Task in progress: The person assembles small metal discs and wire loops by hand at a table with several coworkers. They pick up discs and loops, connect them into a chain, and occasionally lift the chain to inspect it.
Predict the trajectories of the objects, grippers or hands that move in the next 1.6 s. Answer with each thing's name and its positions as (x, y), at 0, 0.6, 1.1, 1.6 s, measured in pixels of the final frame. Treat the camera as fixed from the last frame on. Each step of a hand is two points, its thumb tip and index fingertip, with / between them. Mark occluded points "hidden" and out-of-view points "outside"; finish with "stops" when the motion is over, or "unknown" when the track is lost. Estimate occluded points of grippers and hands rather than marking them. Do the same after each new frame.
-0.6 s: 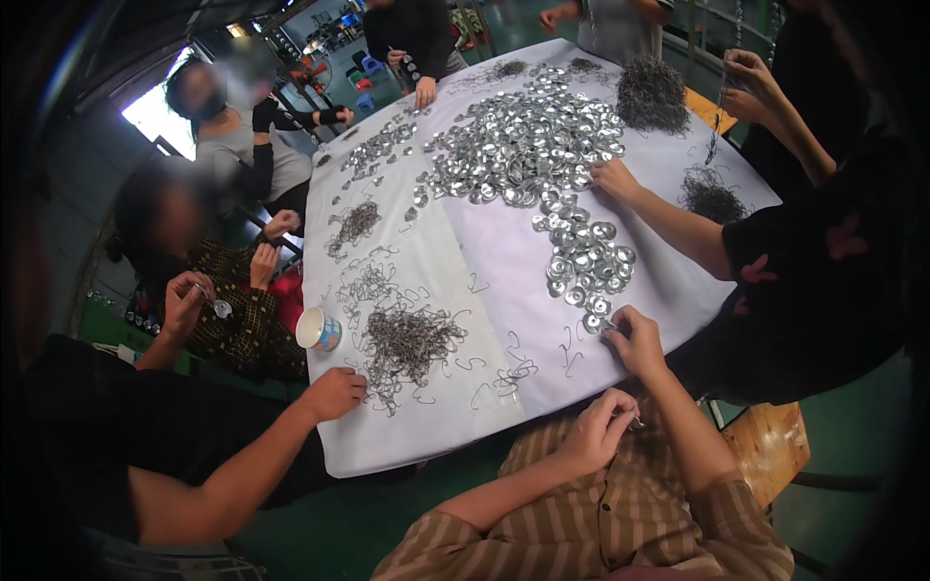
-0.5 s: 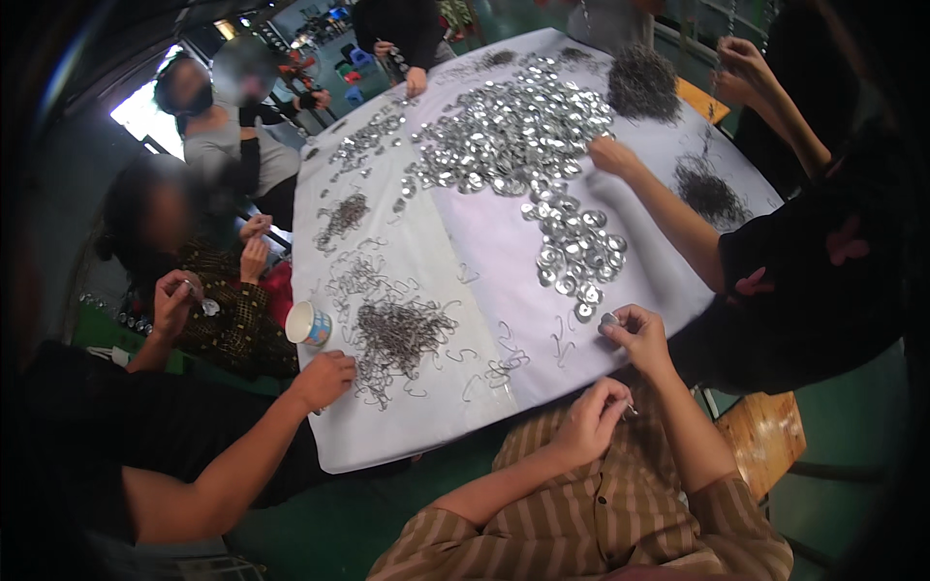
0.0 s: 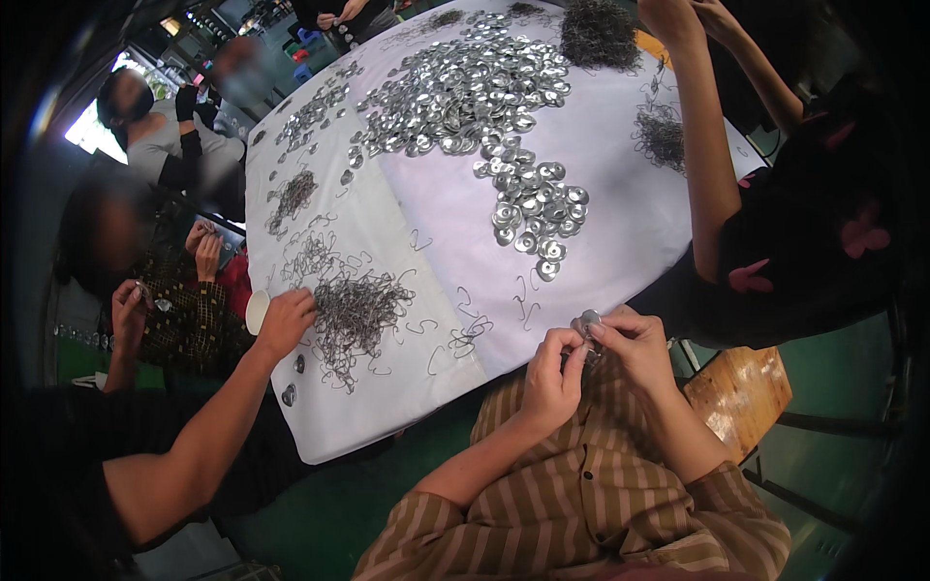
small silver metal disc: (590, 320) (597, 332) stops
left hand: (580, 346)/(576, 342) (574, 344)/(572, 336) (435, 245)/(432, 237) (406, 295)/(390, 282)
right hand: (593, 328)/(589, 322) (599, 343)/(598, 330) (607, 344)/(611, 337) (609, 344)/(612, 338)

